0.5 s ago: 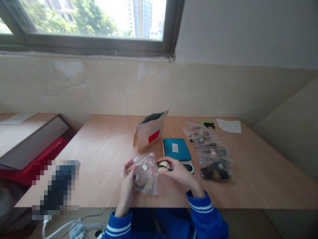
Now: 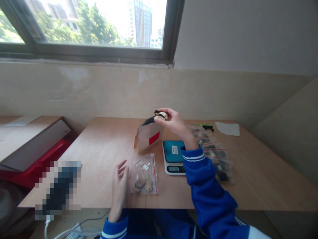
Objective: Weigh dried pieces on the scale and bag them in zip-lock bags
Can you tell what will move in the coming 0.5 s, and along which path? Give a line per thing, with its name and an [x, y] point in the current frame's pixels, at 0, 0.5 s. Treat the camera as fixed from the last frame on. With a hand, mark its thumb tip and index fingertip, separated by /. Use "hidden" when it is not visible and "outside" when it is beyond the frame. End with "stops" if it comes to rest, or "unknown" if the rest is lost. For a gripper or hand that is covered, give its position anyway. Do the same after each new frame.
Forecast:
left hand: [126, 167]/[125, 162] [78, 174]/[48, 188]
right hand: [156, 119]/[157, 111] [154, 120]/[154, 119]

